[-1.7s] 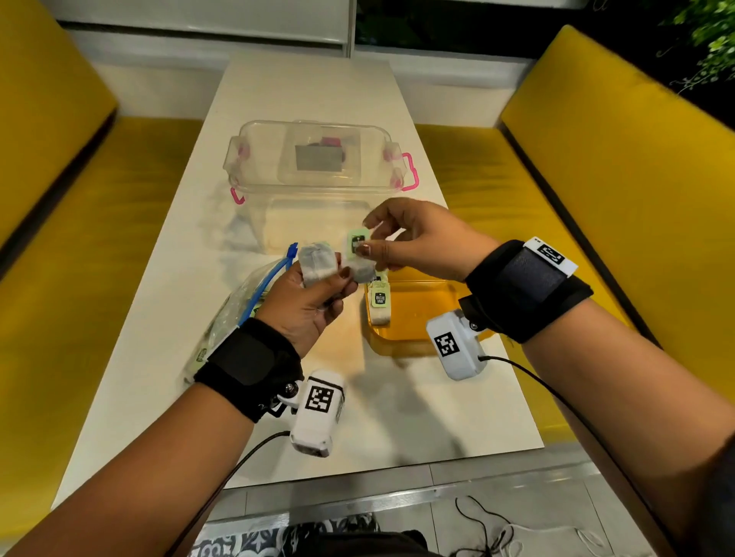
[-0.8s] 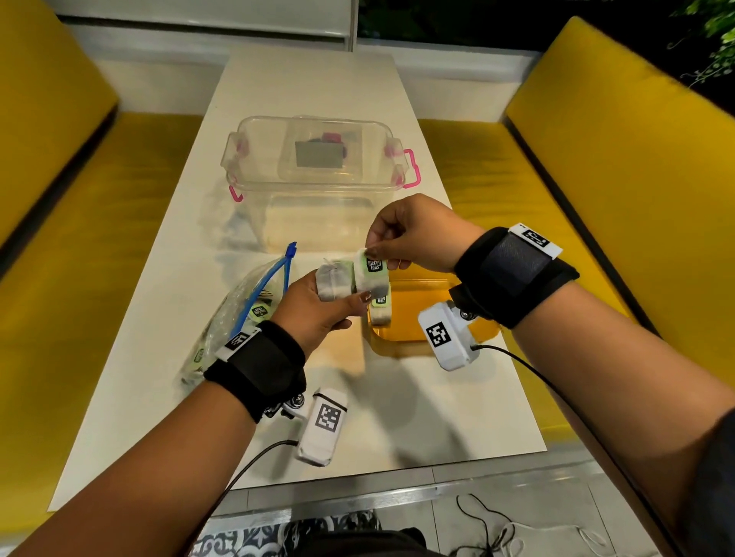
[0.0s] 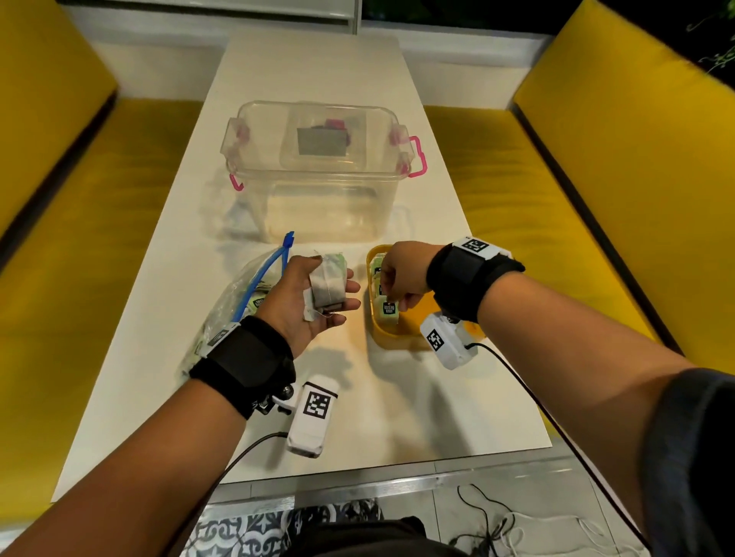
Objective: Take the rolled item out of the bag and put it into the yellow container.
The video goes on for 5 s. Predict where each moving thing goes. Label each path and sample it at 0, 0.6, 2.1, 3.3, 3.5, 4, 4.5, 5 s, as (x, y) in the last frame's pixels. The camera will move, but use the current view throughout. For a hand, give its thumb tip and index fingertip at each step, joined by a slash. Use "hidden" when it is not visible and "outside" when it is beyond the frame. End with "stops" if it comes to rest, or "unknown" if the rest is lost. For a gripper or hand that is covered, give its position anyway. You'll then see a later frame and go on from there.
tea bag with green tag: (327, 284) (326, 287) (351, 281) (350, 235) (347, 240) (346, 238) (367, 254) (398, 282)
tea bag with green tag: hidden hidden hidden (327, 251) (331, 257) (329, 256) (338, 265) (324, 276)
left hand: (317, 259)/(355, 272) (325, 282)/(350, 279) (347, 251)/(357, 253) (356, 256)/(354, 240) (356, 262)/(356, 247) (357, 266)/(354, 247) (360, 276)/(357, 267) (335, 275)/(341, 276)
right hand: (392, 295)/(389, 297) (385, 276)/(388, 277) (359, 250)/(366, 253) (365, 253)/(371, 252) (373, 248)/(373, 245) (365, 242)/(368, 245) (369, 231)/(374, 221) (405, 267)/(404, 269)

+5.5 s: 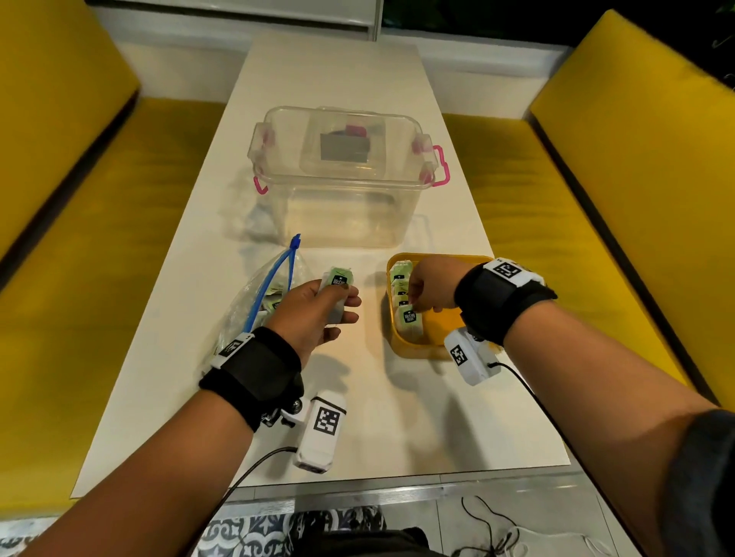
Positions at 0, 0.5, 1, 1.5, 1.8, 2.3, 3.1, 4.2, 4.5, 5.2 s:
tea bag with green tag: (338, 287) (343, 292) (391, 285) (417, 281) (427, 317) (412, 329) (421, 338) stops
tea bag with green tag: hidden hidden hidden hidden hidden hidden (365, 318) (380, 284) (383, 279) (373, 267)
left hand: (345, 284)/(356, 288) (339, 288)/(354, 284) (390, 289)/(397, 281) (403, 298)/(402, 293) (395, 313)/(383, 311) (377, 286)/(381, 314) (331, 249)/(394, 282) (374, 265)/(374, 276) (375, 273)/(376, 267) (382, 295)/(379, 270)
right hand: (415, 306)/(415, 307) (408, 300)/(416, 305) (391, 269)/(393, 270) (411, 266)/(411, 262) (422, 302)/(421, 303) (411, 315)/(414, 313) (371, 312)/(369, 307) (377, 295)/(389, 287) (390, 284)/(392, 277) (394, 278)/(391, 277)

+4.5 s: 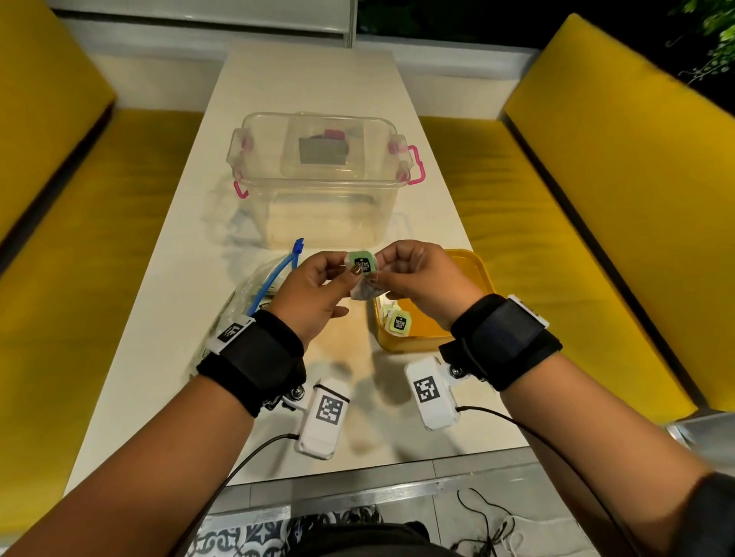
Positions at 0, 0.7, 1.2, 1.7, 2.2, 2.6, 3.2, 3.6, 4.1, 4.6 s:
tea bag with green tag: (363, 273) (353, 262) (345, 256) (340, 257) (344, 254) (353, 251) (354, 248) (364, 266) (409, 312) (401, 323)
left hand: (355, 268)/(356, 262) (363, 288)/(359, 265) (357, 284)/(354, 264) (355, 280)/(352, 260) (357, 277)/(354, 260) (361, 277)/(360, 263) (352, 268)/(350, 263) (361, 287)/(360, 281) (376, 298)/(369, 297) (384, 307)/(375, 305)
right hand: (370, 278)/(372, 271) (373, 272)/(371, 270) (372, 273)/(366, 267) (375, 274)/(369, 260) (373, 271)/(366, 266) (375, 260)/(373, 262) (375, 258)/(374, 260) (368, 256)/(374, 247) (410, 318)/(410, 314) (408, 332)/(397, 330)

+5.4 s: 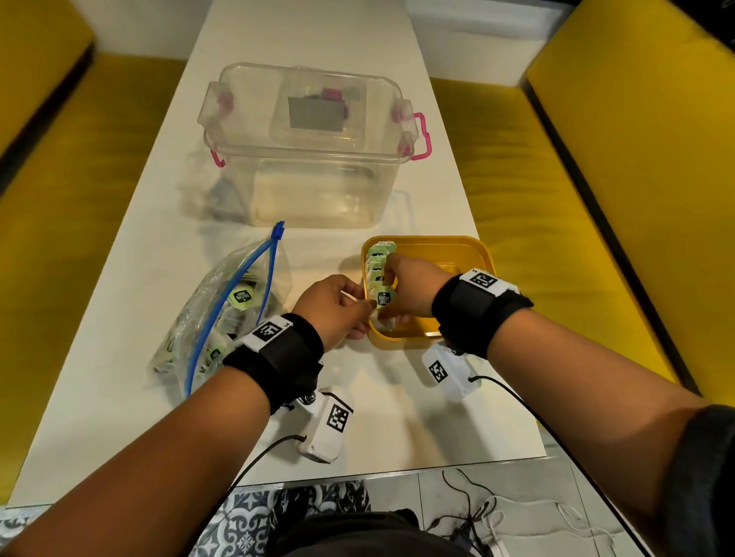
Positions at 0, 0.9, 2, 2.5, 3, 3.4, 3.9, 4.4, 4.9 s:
clear zip bag with blue seal: (220, 312) (220, 312) (158, 326) (150, 338) (141, 356) (147, 360) (141, 364) (128, 380) (37, 489)
tea bag with green tag: hidden hidden hidden hidden hidden hidden hidden (215, 329) (255, 302)
left hand: (373, 301)/(364, 298) (364, 286)/(353, 288) (153, 314)/(172, 271) (153, 334)/(180, 293) (161, 355)/(180, 313) (168, 361)/(189, 317) (166, 358)/(184, 312) (160, 326)/(176, 299) (273, 318)/(271, 288)
right hand: (381, 317)/(386, 282) (377, 266)/(389, 254) (218, 322)/(222, 314) (195, 345)/(216, 355) (196, 358)/(203, 367) (197, 357)/(211, 347) (200, 359)/(206, 351) (231, 338)/(218, 328) (266, 309)/(255, 286)

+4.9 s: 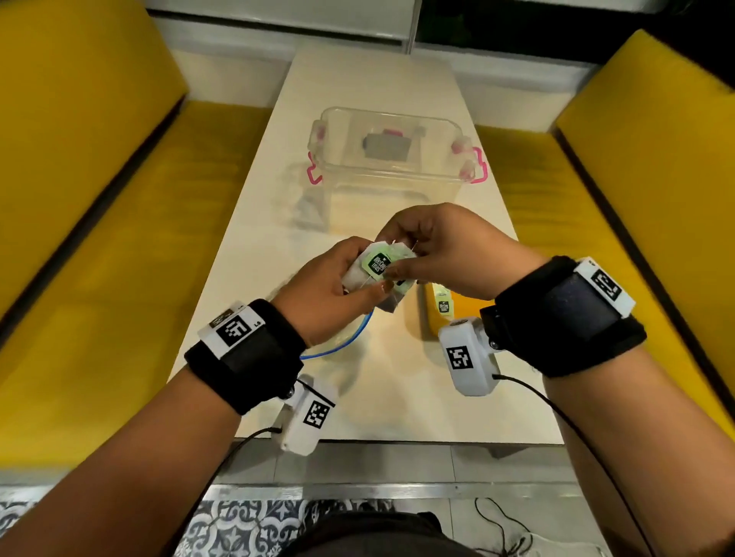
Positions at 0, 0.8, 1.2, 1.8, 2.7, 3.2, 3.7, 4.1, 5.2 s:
tea bag with green tag: (378, 268) (462, 267) (442, 276) (435, 237) (445, 242) (451, 237) (465, 243) (469, 250) (449, 310)
tea bag with green tag: hidden (421, 273) (423, 271) (425, 268) (420, 266) (433, 273) (445, 272) (444, 268) (426, 276)
tea bag with green tag: hidden (399, 265) hidden hidden (399, 230) (408, 235) (427, 234) (424, 235) (400, 259)
left hand: (391, 280)/(388, 259) (416, 277)/(428, 258) (420, 238)/(441, 253) (437, 238)/(429, 239) (425, 241)/(424, 245) (426, 240)/(429, 247) (449, 253)/(450, 243) (442, 248)/(446, 243) (418, 264)/(422, 261)
right hand: (387, 272)/(380, 255) (475, 249)/(473, 253) (453, 257)/(449, 255) (458, 240)/(459, 230) (451, 260)/(453, 255) (452, 254)/(455, 253) (474, 242)/(481, 239) (475, 247)/(475, 245) (449, 300)/(450, 299)

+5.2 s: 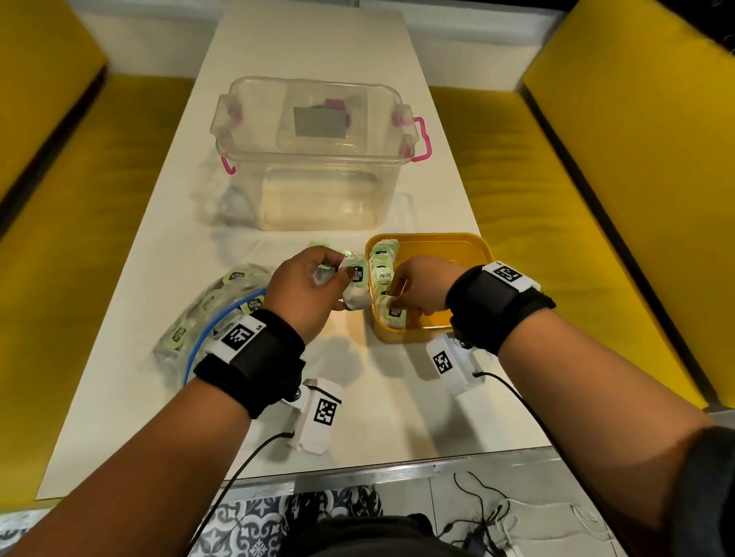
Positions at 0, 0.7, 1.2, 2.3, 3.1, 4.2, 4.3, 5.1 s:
tea bag with green tag: (356, 281) (371, 249) (373, 266) (395, 314) stops
tea bag with green tag: hidden hidden hidden (359, 285) (359, 287) (370, 259) (375, 250) (348, 235)
tea bag with green tag: (324, 264) (328, 259) (336, 260) hidden hidden (338, 246) (328, 242) (329, 267)
left hand: (348, 267)/(349, 266) (354, 248)/(346, 249) (358, 260)/(356, 258) (379, 296)/(365, 281) (380, 296)/(365, 282) (347, 259)/(354, 221) (338, 256)/(348, 222) (360, 261)/(359, 255)
right hand: (391, 301)/(395, 298) (391, 257)/(391, 249) (386, 259)/(386, 256) (409, 323)/(404, 325) (399, 325)/(398, 322) (378, 246)/(379, 245) (384, 232)/(383, 231) (371, 251)/(382, 250)

